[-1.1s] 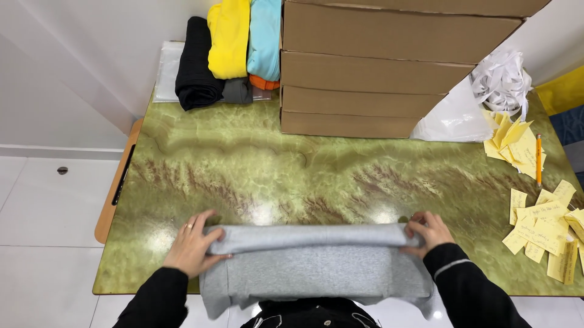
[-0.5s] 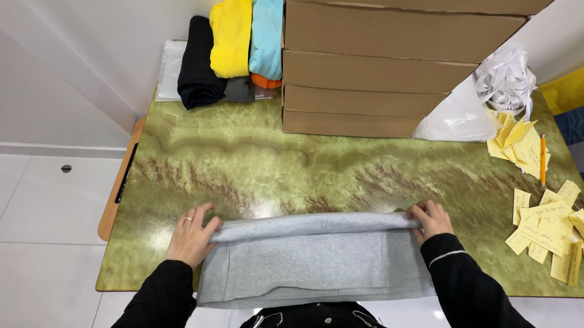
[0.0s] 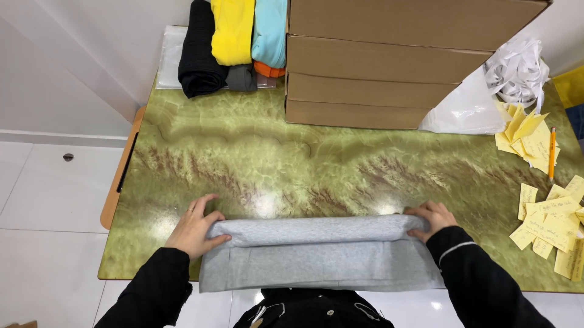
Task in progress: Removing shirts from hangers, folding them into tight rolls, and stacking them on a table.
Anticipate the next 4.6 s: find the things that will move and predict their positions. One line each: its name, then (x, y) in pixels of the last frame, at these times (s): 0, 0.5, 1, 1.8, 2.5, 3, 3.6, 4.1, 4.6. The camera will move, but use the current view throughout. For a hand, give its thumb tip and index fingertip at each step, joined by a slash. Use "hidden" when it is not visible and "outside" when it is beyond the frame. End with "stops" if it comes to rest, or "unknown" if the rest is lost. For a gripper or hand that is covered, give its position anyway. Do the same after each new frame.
light grey shirt: (318, 248) (317, 239) (309, 244) (359, 212) (383, 236) (389, 234) (322, 198) (240, 159) (187, 28)
left hand: (225, 238)/(221, 220) (230, 241)/(221, 218) (217, 262)/(214, 243) (387, 235)/(386, 222) (371, 232)/(365, 229) (372, 262)/(359, 218) (292, 212)/(262, 186) (187, 157)/(186, 154) (183, 17)/(193, 28)
right hand: (409, 232)/(409, 211) (406, 236)/(413, 214) (405, 235)/(407, 211) (342, 238)/(330, 236) (335, 256)/(336, 239) (423, 217)/(426, 220) (360, 185)/(369, 183) (282, 151)/(290, 149) (236, 104)/(245, 94)

